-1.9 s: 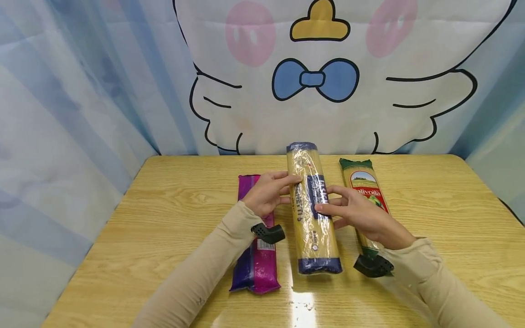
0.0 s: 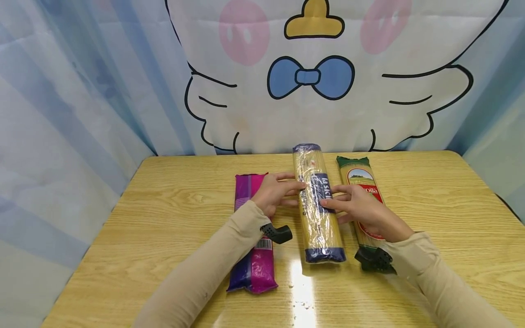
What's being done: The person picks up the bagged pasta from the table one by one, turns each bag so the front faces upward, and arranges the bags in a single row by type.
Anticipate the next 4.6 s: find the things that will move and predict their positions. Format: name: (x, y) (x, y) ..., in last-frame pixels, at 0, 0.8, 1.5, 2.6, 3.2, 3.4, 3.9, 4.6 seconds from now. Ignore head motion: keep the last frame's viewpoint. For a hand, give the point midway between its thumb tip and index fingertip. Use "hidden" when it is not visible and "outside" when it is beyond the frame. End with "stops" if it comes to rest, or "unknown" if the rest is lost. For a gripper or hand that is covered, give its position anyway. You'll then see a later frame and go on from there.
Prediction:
left hand: (303, 180) (305, 180) (303, 183) (274, 174) (254, 176) (248, 177) (239, 184) (241, 191)
right hand: (325, 194) (325, 195) (319, 202) (308, 191) (289, 194) (283, 197) (270, 205) (265, 217)

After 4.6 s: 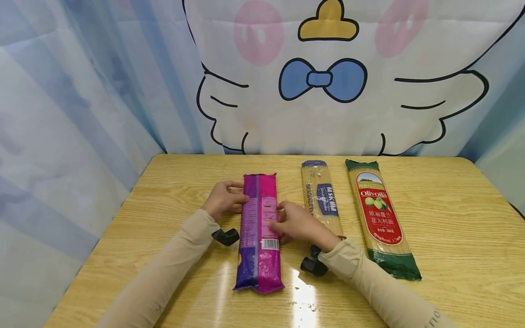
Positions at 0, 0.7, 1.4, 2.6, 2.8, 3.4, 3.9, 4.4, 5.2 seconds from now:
magenta and purple spaghetti bag: (259, 230) (261, 228) (265, 222) (265, 216) (266, 216) (268, 213) (269, 211) (271, 209) (270, 207)
left hand: (249, 191) (249, 191) (260, 179) (260, 174) (262, 172) (264, 169) (264, 169) (267, 176) (269, 179)
right hand: (273, 218) (272, 213) (271, 202) (276, 197) (276, 200) (276, 204) (275, 201) (277, 201) (279, 200)

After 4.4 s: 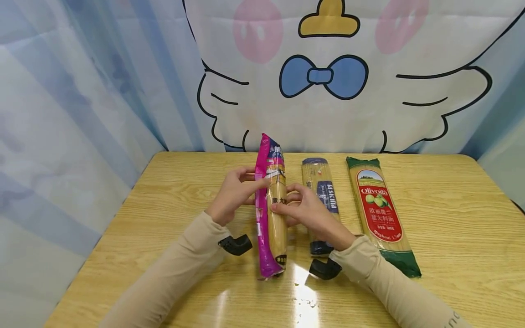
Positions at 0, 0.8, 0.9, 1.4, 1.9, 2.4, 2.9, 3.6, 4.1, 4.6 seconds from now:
left hand: (267, 173) (269, 176) (267, 175) (261, 170) (261, 171) (258, 175) (256, 176) (255, 176) (256, 177) (256, 181)

